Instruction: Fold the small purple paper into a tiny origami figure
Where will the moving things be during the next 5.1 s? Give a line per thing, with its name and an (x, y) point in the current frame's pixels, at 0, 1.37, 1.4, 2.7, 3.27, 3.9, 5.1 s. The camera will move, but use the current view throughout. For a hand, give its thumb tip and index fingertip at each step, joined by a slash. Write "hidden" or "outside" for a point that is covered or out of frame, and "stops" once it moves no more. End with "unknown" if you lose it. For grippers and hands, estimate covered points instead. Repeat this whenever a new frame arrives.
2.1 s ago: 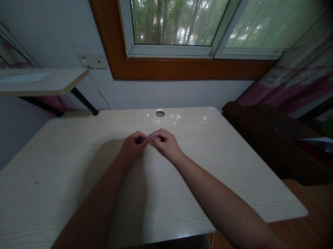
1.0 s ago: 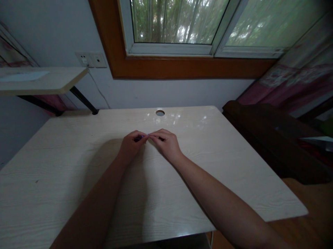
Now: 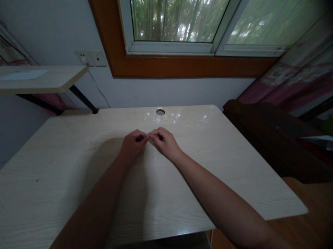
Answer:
left hand: (149, 137)/(148, 139) (149, 138)/(149, 139) (149, 138)/(149, 139) (150, 138)/(149, 140) (149, 137)/(148, 139) (149, 139)/(149, 140) (148, 136)/(147, 129)

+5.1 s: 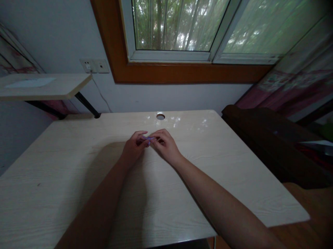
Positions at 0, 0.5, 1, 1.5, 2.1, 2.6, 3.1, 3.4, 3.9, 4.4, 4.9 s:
left hand: (149, 141)/(147, 133) (149, 141)/(148, 134) (149, 140)/(148, 136) (149, 141)/(149, 140) (147, 140)/(148, 140) (142, 137)/(143, 136) (147, 139)/(148, 139) (148, 140)/(148, 140) (148, 142)/(149, 141) stops

